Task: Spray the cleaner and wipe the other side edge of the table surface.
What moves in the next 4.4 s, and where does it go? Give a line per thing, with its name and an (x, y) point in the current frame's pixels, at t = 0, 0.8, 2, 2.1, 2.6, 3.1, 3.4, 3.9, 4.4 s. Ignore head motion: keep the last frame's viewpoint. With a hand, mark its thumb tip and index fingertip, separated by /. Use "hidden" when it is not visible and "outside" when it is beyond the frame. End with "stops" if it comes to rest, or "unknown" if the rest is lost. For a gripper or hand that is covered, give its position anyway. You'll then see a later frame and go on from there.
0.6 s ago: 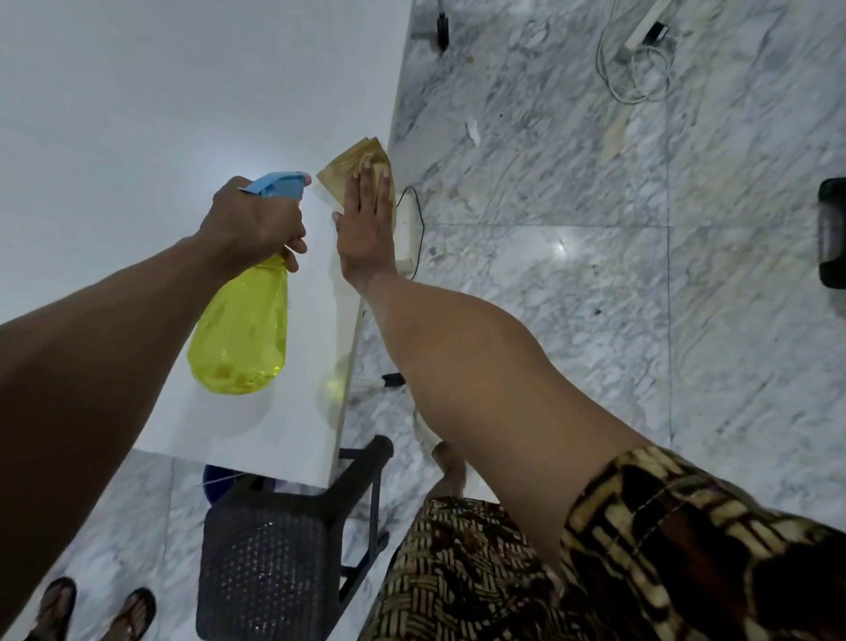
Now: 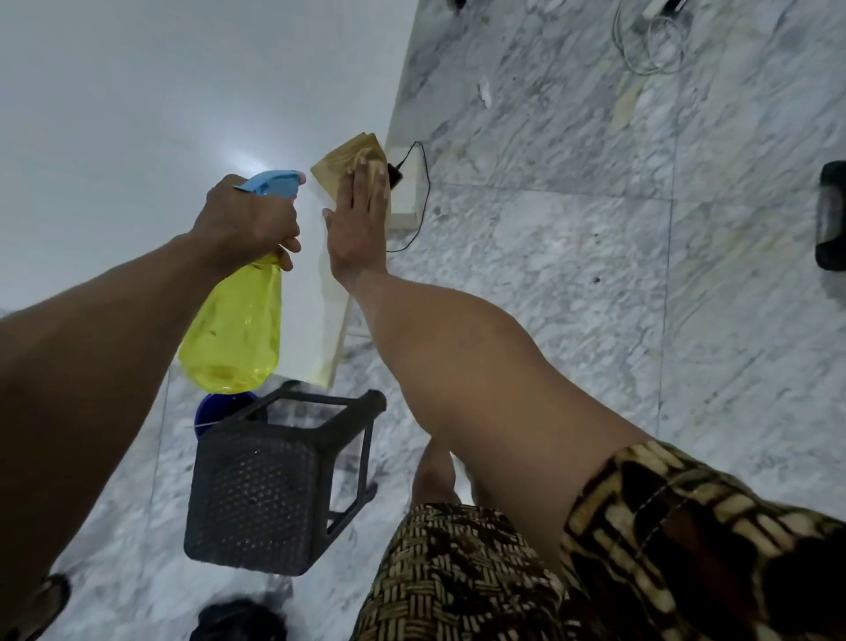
left hand: (286, 224)/(297, 202) (247, 390)/(265, 352) (13, 512)/(37, 449) outside outside outside outside outside outside
right hand: (330, 208)/(358, 171) (324, 349)/(326, 304) (232, 381)/(210, 383) (196, 384)/(179, 381) outside outside outside outside outside

